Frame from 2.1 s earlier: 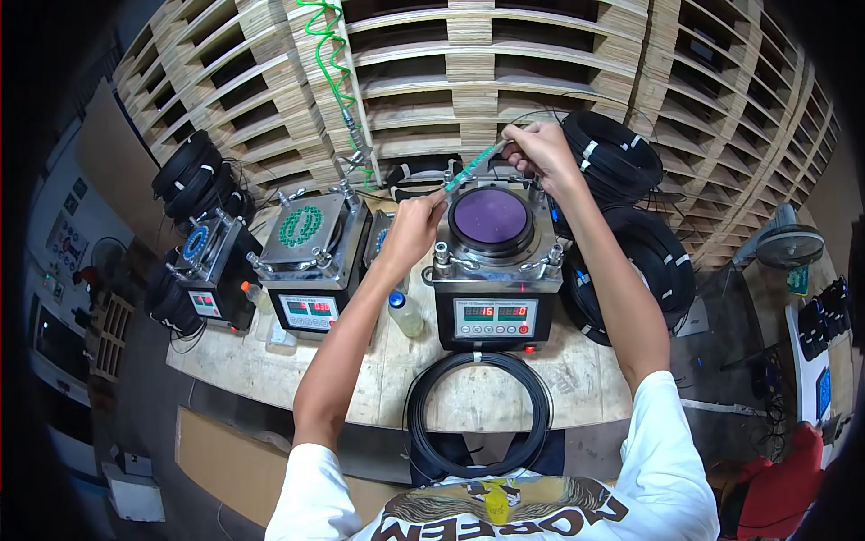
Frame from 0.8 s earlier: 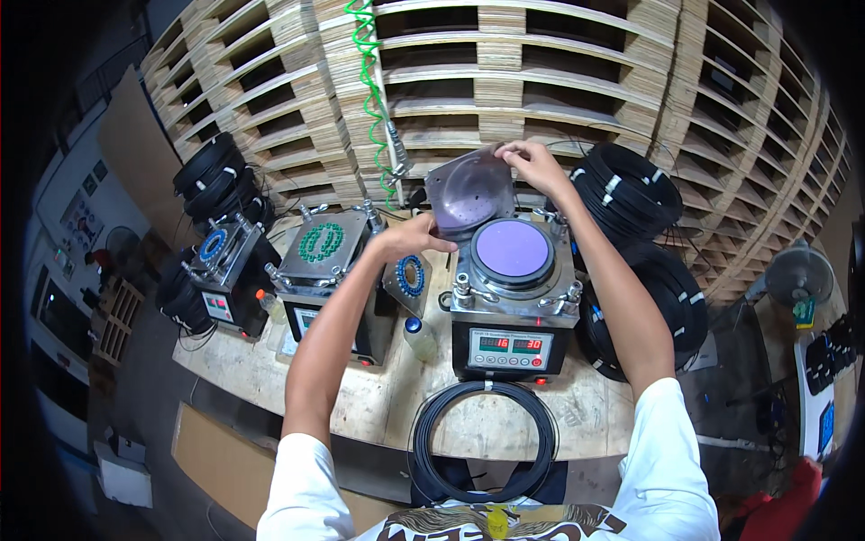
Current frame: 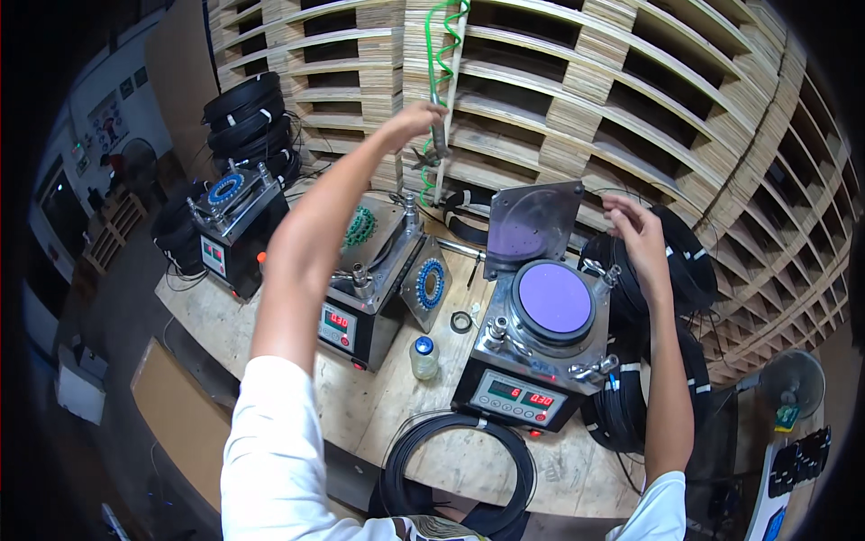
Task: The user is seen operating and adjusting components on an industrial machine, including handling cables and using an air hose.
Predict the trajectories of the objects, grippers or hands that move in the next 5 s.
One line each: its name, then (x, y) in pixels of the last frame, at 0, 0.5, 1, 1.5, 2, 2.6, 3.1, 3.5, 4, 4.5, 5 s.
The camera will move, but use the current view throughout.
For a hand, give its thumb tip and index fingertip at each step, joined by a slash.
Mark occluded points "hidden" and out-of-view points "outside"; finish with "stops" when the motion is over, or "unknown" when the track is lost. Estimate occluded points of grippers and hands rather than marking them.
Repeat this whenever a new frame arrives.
metal air gun on green hose: (438, 141) (595, 206) (711, 408) (640, 419) (657, 379) (639, 267) (668, 278) (715, 372) (745, 455) (748, 482) (744, 496)
purple polishing disc: (554, 298) (554, 298) (554, 298) (554, 298) (554, 298) (554, 298) (554, 298) (572, 300) (569, 294) (569, 296) (573, 266)
left hand: (439, 122)/(449, 113) (567, 87)/(585, 102) (490, 231)/(483, 194) (513, 260)/(503, 259) (514, 262)/(506, 259) (515, 263)/(498, 265) (506, 267)/(499, 258) (563, 317)/(563, 296) (553, 326)/(576, 329) (553, 324)/(575, 320) (541, 294)/(584, 275)
right hand: (613, 211)/(603, 198) (534, 183)/(515, 160) (623, 296)/(608, 283) (597, 325)/(593, 325) (619, 312)/(614, 307) (610, 228)/(607, 226) (629, 243)/(624, 238) (659, 320)/(652, 308) (648, 353)/(643, 345) (636, 357)/(632, 350) (622, 355)/(619, 346)

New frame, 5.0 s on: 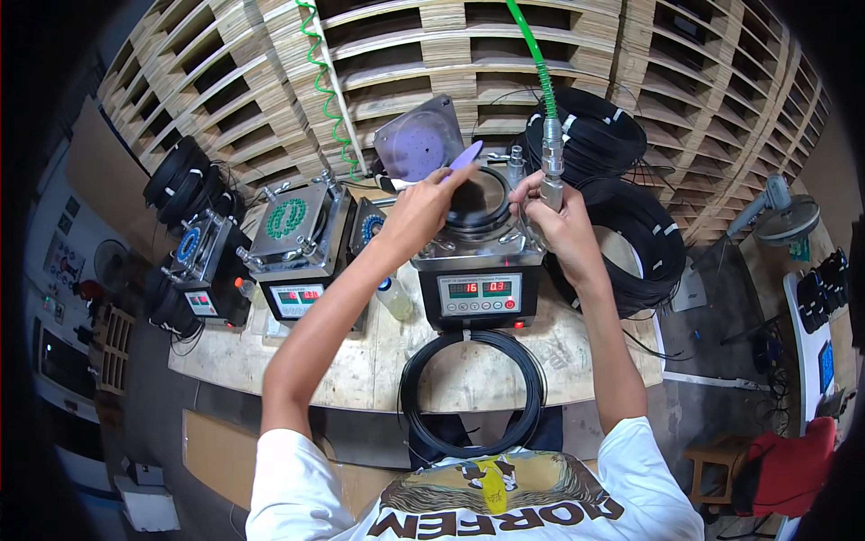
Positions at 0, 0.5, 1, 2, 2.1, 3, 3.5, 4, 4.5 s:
metal air gun on green hose: (551, 189) (511, 166) (520, 159) (573, 128) (572, 128) (328, 125) (320, 125) (323, 148) (317, 146)
purple polishing disc: (462, 162) (439, 157) (438, 156) (475, 192) (475, 191) (468, 194) stops
left hand: (446, 197)/(472, 164) (424, 180)/(427, 151) (420, 167)/(425, 139) (449, 217)/(472, 201) (450, 218)/(473, 202) (342, 82)/(351, 76) (327, 103)/(319, 109) (331, 132)/(329, 122) (404, 301)/(379, 272)
right hand: (528, 209)/(520, 202) (502, 179)/(499, 178) (518, 176)/(511, 173) (556, 135)/(548, 121) (553, 135)/(545, 122) (491, 192)/(483, 191) (524, 183)/(512, 180) (535, 189)/(521, 182) (530, 178)/(516, 171)

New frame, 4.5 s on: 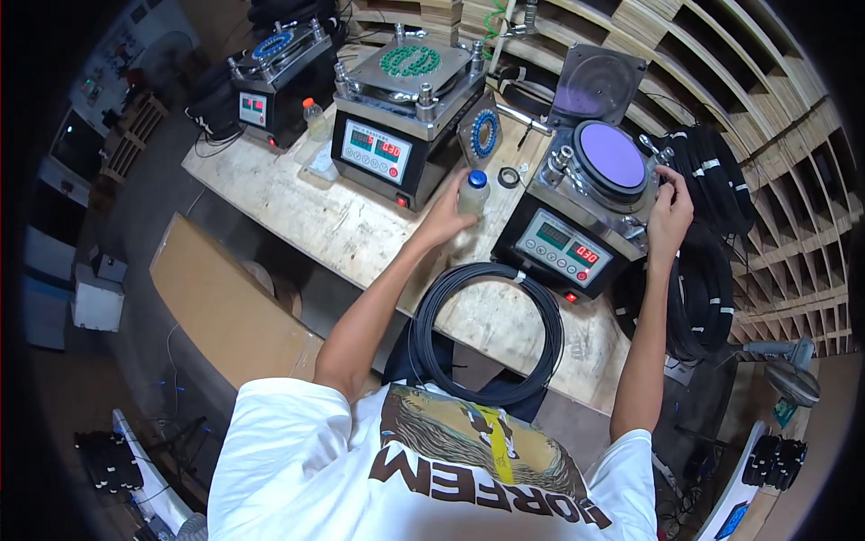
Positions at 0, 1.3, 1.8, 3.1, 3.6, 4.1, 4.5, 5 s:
clear bottle with blue cap: (473, 195) (656, 178) (620, 145) (655, 163) (697, 162) (541, 84) (464, 189) (465, 202)
left hand: (478, 211)/(470, 169) (570, 106)/(561, 84) (561, 116)/(560, 111) (560, 116)/(558, 111) (673, 139)/(662, 94) (560, 103)/(536, 62) (479, 201)/(458, 167) (528, 127)/(511, 89)
right hand: (670, 186)/(661, 171) (669, 205)/(666, 155) (647, 150)/(625, 127) (670, 187)/(657, 146) (694, 175)/(699, 150) (685, 200)/(682, 189) (682, 203)/(677, 192) (679, 203)/(674, 195)

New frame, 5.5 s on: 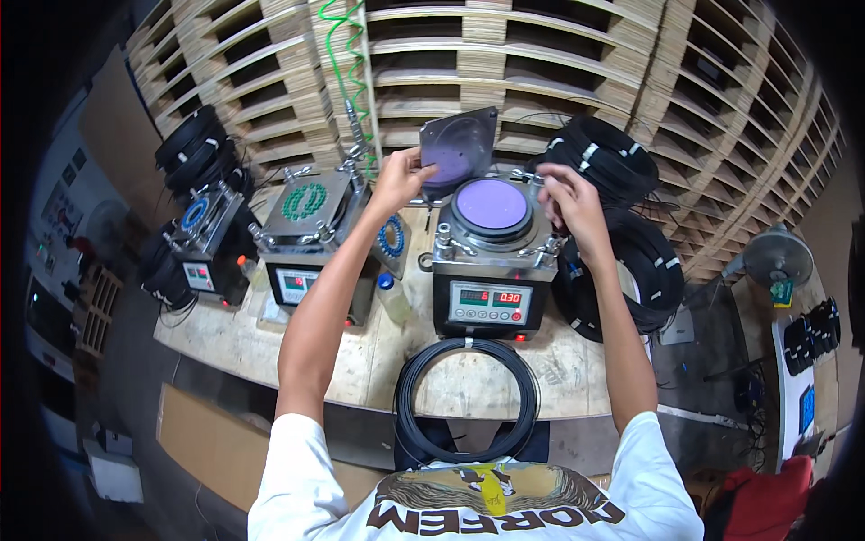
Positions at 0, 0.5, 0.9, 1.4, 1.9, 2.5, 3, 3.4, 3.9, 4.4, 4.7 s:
square metal fixture plate with green sockets: (457, 149) (520, 143) (497, 169) (497, 199) (494, 210) (500, 204) stops
black cable coil with blue connectors: (466, 400) (466, 400) (466, 400) (466, 400) (466, 400) (466, 400) (469, 403) (400, 390) (266, 283) (281, 244) (287, 250)
left hand: (436, 168)/(438, 159) (476, 176)/(488, 122) (454, 169)/(451, 152) (457, 192)/(451, 178) (456, 203)/(451, 196) (438, 336)/(424, 322) (435, 361)/(427, 350) (357, 328)/(332, 313) (243, 200)/(233, 197) (276, 196)/(272, 193) (284, 203)/(285, 199)
right hand: (546, 179)/(535, 172) (553, 141)/(555, 140) (535, 169)/(533, 156) (533, 205)/(531, 196) (529, 213)/(530, 213) (546, 332)/(548, 327) (506, 370)/(517, 348) (441, 322)/(449, 293) (314, 195)/(328, 187) (347, 195)/(353, 196) (359, 215)/(364, 212)

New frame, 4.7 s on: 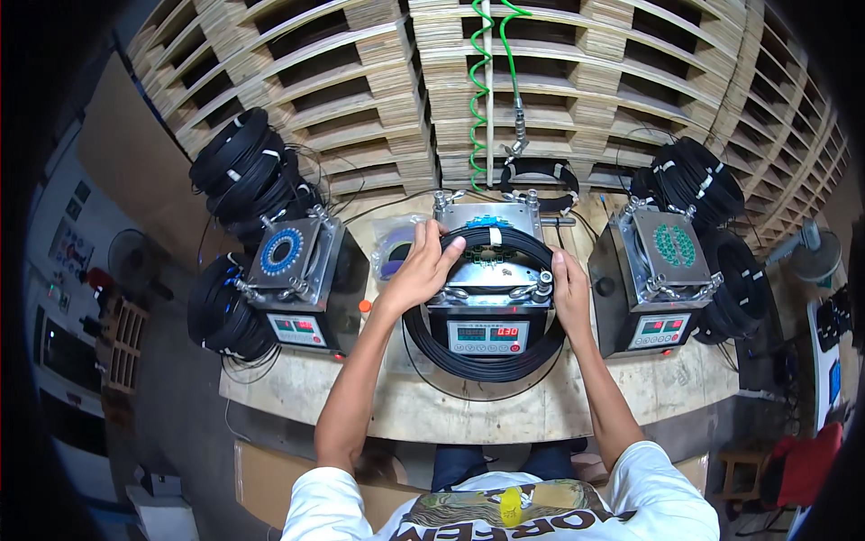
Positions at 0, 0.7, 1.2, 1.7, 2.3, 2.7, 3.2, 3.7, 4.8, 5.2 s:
left hand: (456, 242)/(440, 232) (441, 230)/(440, 233) (453, 215)/(453, 218) (458, 181)/(467, 193) (446, 195)/(451, 196) (433, 161)/(431, 158) (466, 207)/(467, 201) (456, 206)/(456, 199) (463, 208)/(460, 199) (465, 212)/(464, 201)
right hand: (556, 256)/(548, 249) (547, 240)/(535, 229) (498, 215)/(500, 210) (530, 173)/(524, 172) (527, 213)/(534, 214) (535, 186)/(541, 181) (505, 214)/(503, 210) (496, 211)/(488, 208) (504, 222)/(502, 210) (509, 214)/(506, 208)

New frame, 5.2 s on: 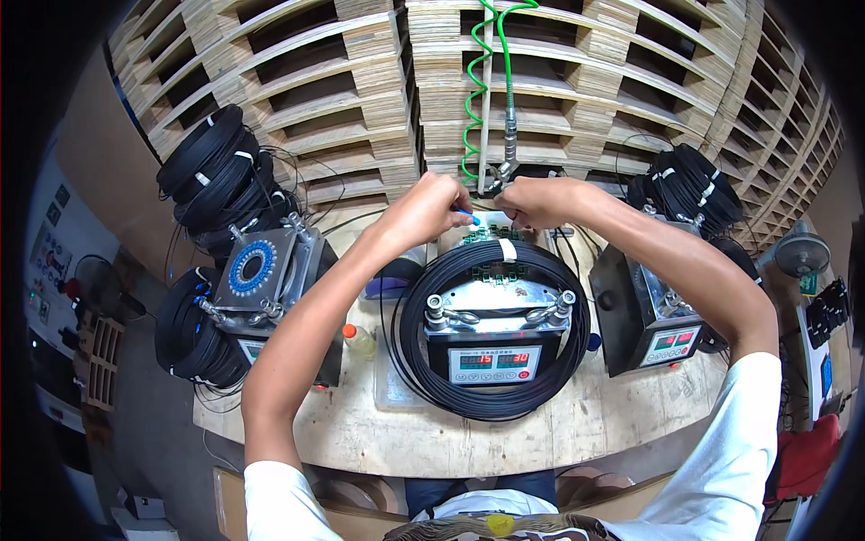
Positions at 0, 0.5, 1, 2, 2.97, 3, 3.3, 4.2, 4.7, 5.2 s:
left hand: (471, 222)/(469, 210) (467, 220)/(466, 208) (472, 223)/(473, 215) (494, 201)/(479, 209) (501, 206)/(501, 213) (502, 207)/(502, 214) (497, 207)/(498, 215) (499, 185)/(500, 194) (437, 186)/(443, 191) (418, 189)/(428, 187)
right hand: (518, 225)/(515, 219) (514, 227)/(512, 224) (512, 231)/(504, 221) (518, 199)/(519, 206) (551, 186)/(544, 200) (552, 185)/(546, 200) (556, 193)/(547, 186) (543, 187)/(538, 167) (531, 222)/(553, 178) (538, 218)/(556, 184)

